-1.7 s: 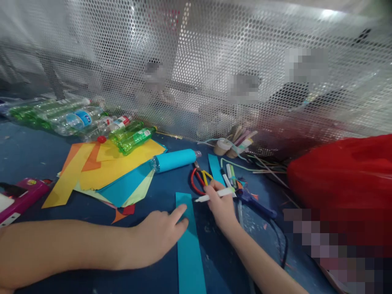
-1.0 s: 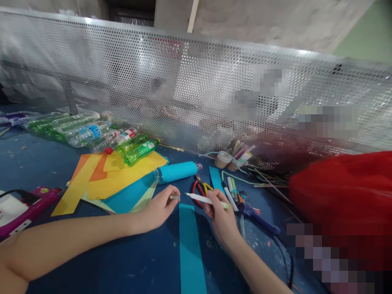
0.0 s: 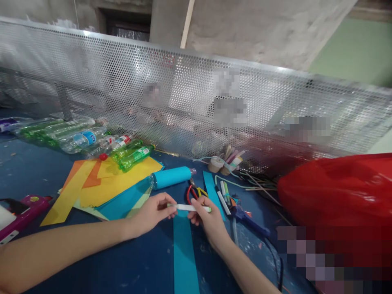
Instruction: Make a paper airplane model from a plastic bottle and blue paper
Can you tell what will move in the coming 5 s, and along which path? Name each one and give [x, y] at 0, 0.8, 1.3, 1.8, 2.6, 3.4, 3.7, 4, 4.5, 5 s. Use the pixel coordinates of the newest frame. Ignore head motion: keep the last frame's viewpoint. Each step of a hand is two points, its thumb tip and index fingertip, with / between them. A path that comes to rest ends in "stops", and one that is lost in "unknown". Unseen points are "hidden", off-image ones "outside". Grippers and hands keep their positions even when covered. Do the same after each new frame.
blue paper strip: [184, 253] [184, 253] [184, 253] [184, 253] [168, 221] [178, 197] [181, 198] [181, 201] [181, 199] [185, 203]
red and yellow scissors: [195, 192] [195, 192] [195, 192] [195, 192] [197, 200] [210, 199] [203, 203] stops
white marker pen: [192, 208] [185, 206] [212, 194] [222, 196] [222, 192] stops
small marker cap: [172, 207] [168, 196] hidden hidden hidden hidden hidden hidden hidden hidden
plastic bottle wrapped in blue paper: [172, 177] [172, 177] [172, 177] [172, 177] [171, 173] [164, 162] [189, 201] stops
left hand: [178, 207]/[176, 207] [171, 197]/[172, 196] [172, 204]/[175, 199] [184, 223]/[177, 199] [169, 193]/[170, 179] [183, 171]/[181, 175] [186, 171]/[173, 179] [186, 170]/[173, 179] [186, 171]/[171, 178] [186, 173]/[172, 179]
right hand: [191, 198]/[196, 209] [189, 202]/[180, 202] [212, 201]/[209, 190] [213, 194]/[212, 191] [204, 209]/[204, 208] [202, 196]/[191, 198] [197, 204]/[191, 209] [195, 206]/[197, 216] [195, 205]/[194, 212] [198, 201]/[196, 213]

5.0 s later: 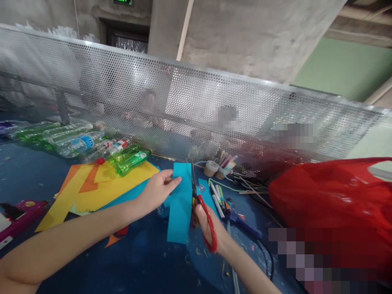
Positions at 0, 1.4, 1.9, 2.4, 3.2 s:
blue paper strip: [180, 203] [178, 199] [174, 199] [166, 194] [178, 179]
left hand: [182, 177]/[169, 183] [181, 176]/[166, 184] [180, 173]/[170, 183] [178, 170]/[179, 172] [194, 193]/[193, 204]

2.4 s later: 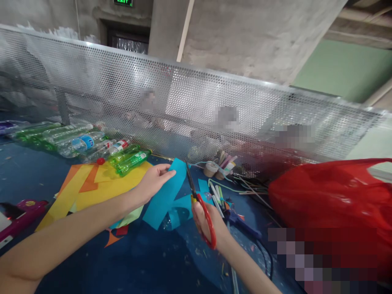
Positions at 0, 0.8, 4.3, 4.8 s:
blue paper strip: [165, 194] [178, 180] [170, 189] [168, 185]
left hand: [178, 170]/[179, 173] [194, 193]/[193, 204] [184, 171]/[191, 171] [182, 168]/[185, 173]
right hand: [192, 201]/[197, 216] [194, 203]/[197, 216] [203, 208]/[197, 220] [201, 207]/[194, 216]

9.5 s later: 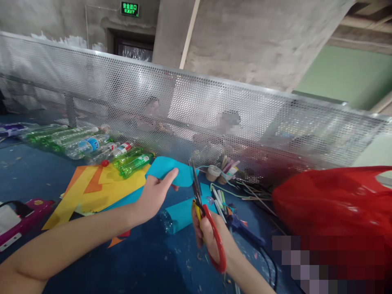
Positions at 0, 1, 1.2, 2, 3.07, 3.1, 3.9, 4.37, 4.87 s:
blue paper strip: [167, 169] [166, 165] [166, 164] [167, 154] [170, 157] [171, 158] [175, 161] stops
left hand: [177, 170]/[170, 187] [175, 166]/[163, 184] [175, 165]/[167, 181] [175, 160]/[173, 161] [181, 166]/[181, 155] [181, 167]/[182, 157] [184, 174]/[182, 175] [185, 176]/[181, 175] [184, 175]/[179, 176]

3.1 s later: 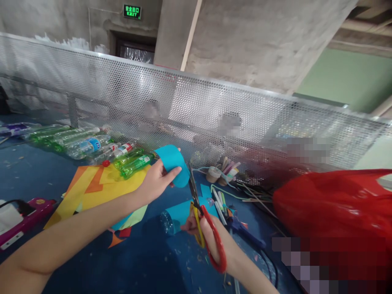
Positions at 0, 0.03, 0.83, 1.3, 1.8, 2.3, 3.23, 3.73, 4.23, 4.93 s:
blue paper strip: [171, 158] [171, 158] [175, 162] [177, 163] [176, 163] [185, 175] [180, 197] [181, 204] stops
left hand: [182, 167]/[182, 156] [182, 168]/[182, 158] [185, 175]/[183, 176] [185, 176]/[181, 176] [185, 176]/[180, 177] [194, 191]/[190, 180] [184, 169]/[182, 176] [188, 175]/[190, 175] [187, 178]/[190, 175] [190, 182]/[188, 179]

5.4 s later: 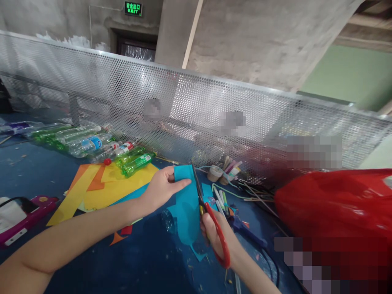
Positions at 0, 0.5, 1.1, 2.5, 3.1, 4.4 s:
blue paper strip: [187, 203] [186, 202] [174, 193] [179, 202] [179, 202] [171, 187]
left hand: [191, 180]/[188, 178] [191, 179]/[189, 175] [186, 169]/[188, 172] [192, 179]/[194, 182] [193, 180]/[194, 183] [188, 175]/[188, 175]
right hand: [200, 211]/[203, 224] [200, 210]/[204, 224] [201, 211]/[198, 224] [202, 212]/[193, 220] [203, 212]/[197, 224] [201, 207]/[206, 224]

